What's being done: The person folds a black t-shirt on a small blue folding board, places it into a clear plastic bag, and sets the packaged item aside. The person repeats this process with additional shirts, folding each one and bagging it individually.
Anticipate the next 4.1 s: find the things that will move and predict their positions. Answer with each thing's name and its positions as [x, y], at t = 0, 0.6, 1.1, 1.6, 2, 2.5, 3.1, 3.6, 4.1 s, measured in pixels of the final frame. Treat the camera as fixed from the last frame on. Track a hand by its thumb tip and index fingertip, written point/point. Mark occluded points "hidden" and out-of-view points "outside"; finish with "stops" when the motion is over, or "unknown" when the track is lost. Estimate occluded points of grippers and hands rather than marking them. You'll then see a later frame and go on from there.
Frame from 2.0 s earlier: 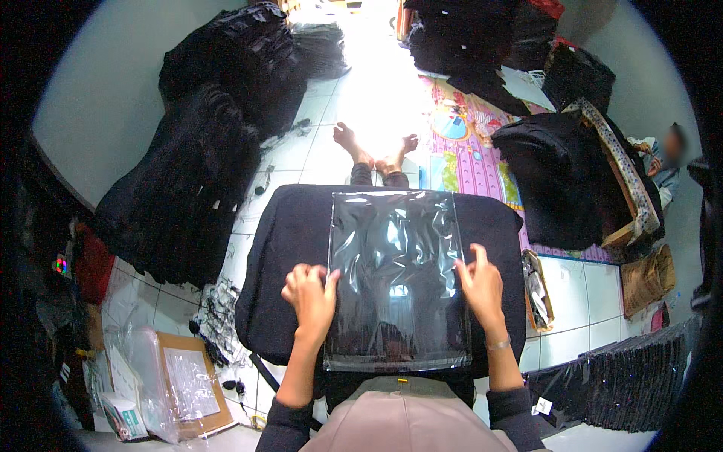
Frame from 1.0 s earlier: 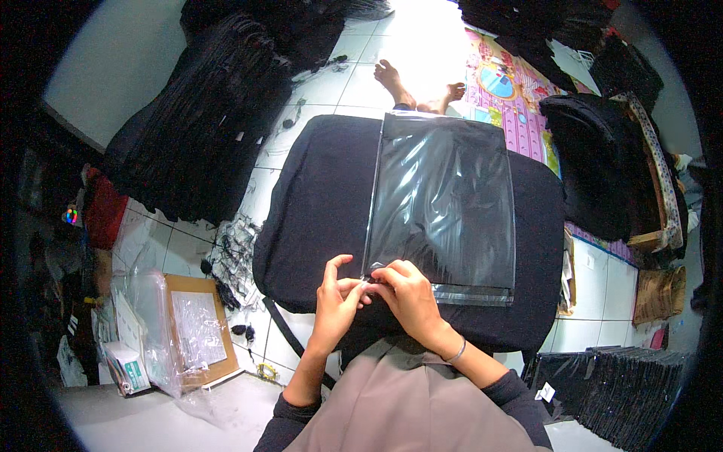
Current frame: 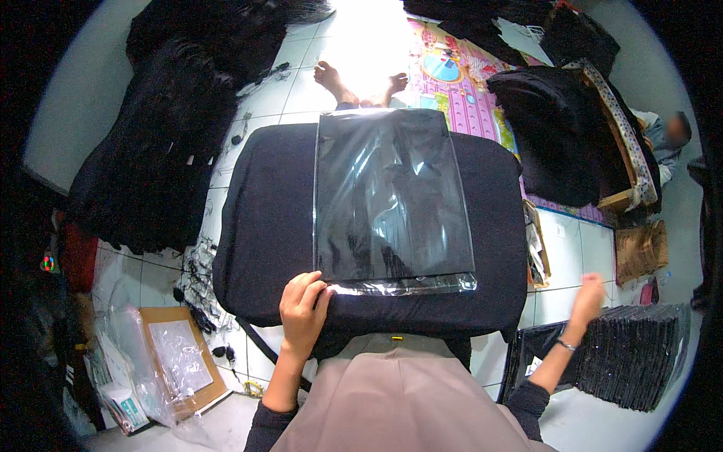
black t-shirt in clear plastic bag: [391, 198] [384, 194] [384, 189] [390, 188] [426, 186] [422, 198] [441, 217] [618, 319] [546, 360]
left hand: [329, 290]/[322, 285] [326, 287]/[320, 281] [324, 266]/[319, 268] [323, 289]/[310, 264] [271, 259]/[242, 239] [400, 271]/[371, 221] [336, 280]/[350, 262] [305, 228]/[300, 206] [306, 235]/[305, 218]
right hand: [589, 275]/[587, 278] [416, 285]/[418, 273] [458, 274]/[470, 269] [483, 265]/[477, 254] [464, 132]/[450, 127] [371, 233]/[372, 198] [370, 292]/[388, 246] [629, 316]/[638, 295] [507, 371]/[524, 359]

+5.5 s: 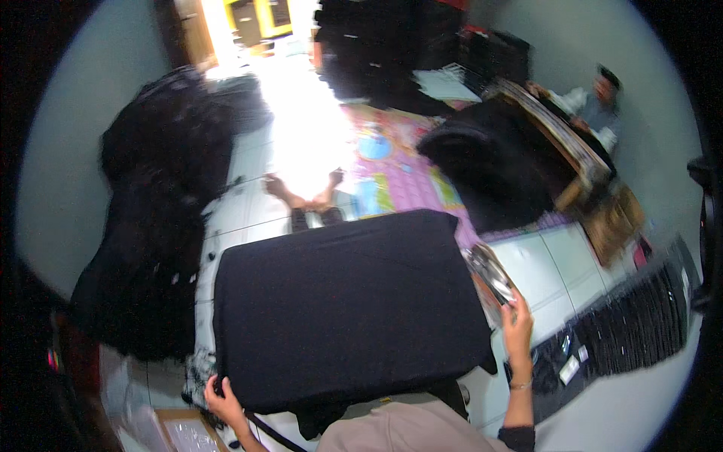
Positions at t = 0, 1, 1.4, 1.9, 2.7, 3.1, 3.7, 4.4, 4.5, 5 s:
black t-shirt: [350, 311] [325, 325] [307, 332] [317, 321] [338, 330] [320, 293] [339, 292] [319, 311] [320, 308] [309, 312]
left hand: [223, 380]/[211, 378] [259, 412]/[235, 372] [177, 402]/[186, 383] [238, 395]/[244, 388] [243, 439]/[244, 427] [188, 322]/[204, 311] [214, 365]/[214, 379] [249, 391]/[242, 387] [245, 386]/[239, 386] [236, 367]/[217, 359]
right hand: [504, 309]/[511, 293] [377, 388]/[358, 366] [474, 328]/[484, 314] [558, 272]/[555, 255] [567, 291]/[571, 298] [529, 199]/[520, 199] [518, 248]/[515, 248] [295, 248]/[298, 239] [285, 258]/[296, 241] [278, 315]/[281, 309]

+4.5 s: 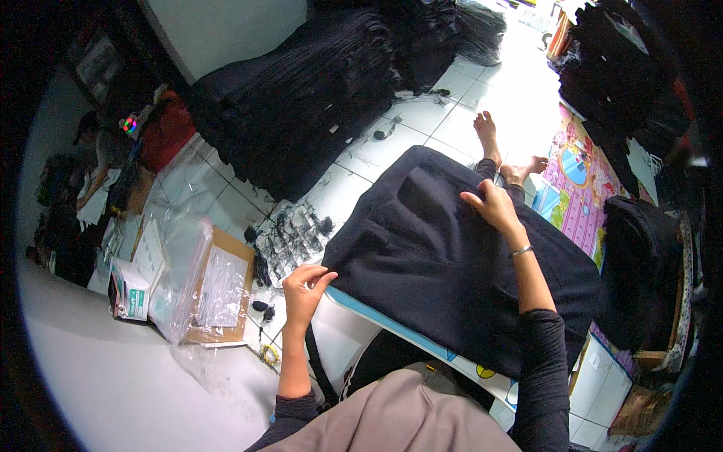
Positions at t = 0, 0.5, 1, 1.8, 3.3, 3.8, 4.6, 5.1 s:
black t-shirt: [458, 262] [462, 265] [469, 265] [485, 288] [463, 303] [460, 303] [453, 296] [456, 296]
left hand: [333, 275]/[327, 270] [364, 263]/[353, 242] [333, 260]/[320, 246] [296, 248]/[287, 254] [370, 204]/[369, 212] [380, 248]/[362, 256] [378, 188]/[371, 193] [352, 178]/[347, 188]
right hand: [465, 196]/[482, 190] [451, 251]/[457, 246] [536, 325]/[562, 308] [574, 369]/[570, 363] [631, 360]/[634, 349] [502, 299]/[509, 279] [549, 311]/[567, 299] [587, 307]/[576, 318]

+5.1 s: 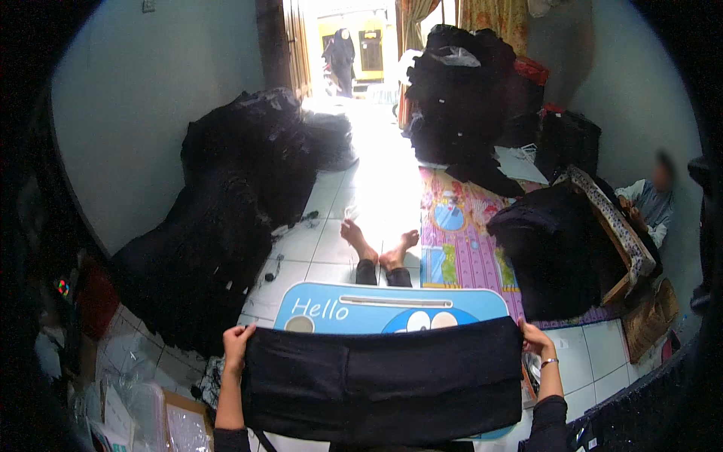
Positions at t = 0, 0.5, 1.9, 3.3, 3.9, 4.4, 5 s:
left hand: [254, 325]/[253, 334] [264, 328]/[252, 317] [295, 384]/[294, 357] [263, 371]/[284, 350] [415, 348]/[418, 318] [445, 351]/[461, 331] [268, 366]/[285, 341]
right hand: [516, 318]/[514, 332] [519, 310]/[521, 302] [501, 353]/[515, 336] [465, 412]/[470, 360] [467, 422]/[399, 404] [448, 422]/[407, 389] [304, 409]/[291, 397]

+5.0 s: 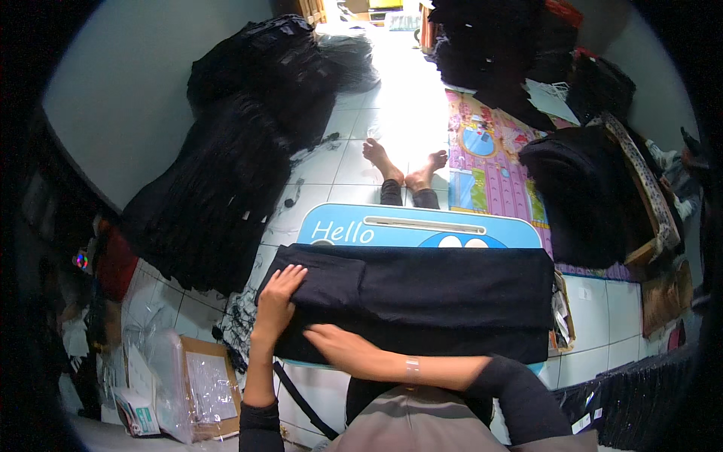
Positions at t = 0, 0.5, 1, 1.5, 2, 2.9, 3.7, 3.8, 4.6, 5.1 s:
black t-shirt: [409, 303] [413, 305] [420, 306] [424, 307] [429, 308] [429, 308] [424, 302] [426, 302] [417, 309] [412, 307]
left hand: [287, 299]/[305, 270] [296, 301]/[314, 270] [278, 299]/[297, 273] [272, 294]/[291, 268] [352, 295]/[361, 251] [505, 285]/[523, 267] [514, 295]/[508, 290] [528, 257]/[518, 263] [514, 262]/[525, 252] [528, 313]/[524, 299]
right hand: [325, 344]/[311, 332] [429, 275]/[431, 258] [495, 285]/[488, 275] [550, 293]/[555, 295] [501, 371]/[496, 304] [505, 294]/[509, 267] [525, 299]/[551, 279] [528, 295]/[552, 275] [515, 345]/[526, 326] [521, 354]/[533, 357]

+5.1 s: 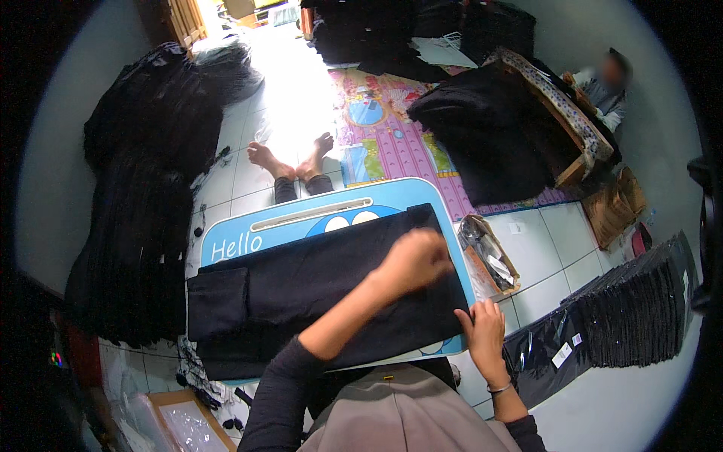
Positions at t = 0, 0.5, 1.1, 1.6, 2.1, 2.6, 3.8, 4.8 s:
black t-shirt: [330, 298] [323, 312] [307, 308] [319, 306] [308, 313] [298, 312] [335, 278] [331, 283]
left hand: [447, 271]/[438, 258] [460, 342]/[462, 335] [403, 337]/[401, 323] [379, 354]/[371, 337] [235, 351]/[243, 353] [234, 355]/[229, 353] [302, 366]/[298, 349] [279, 273]/[279, 253]
right hand: [458, 312]/[473, 311] [447, 247]/[432, 239] [486, 182]/[482, 180] [451, 180]/[447, 177] [252, 239]/[255, 236] [234, 250]/[256, 239] [434, 310]/[421, 296] [388, 280]/[400, 240]

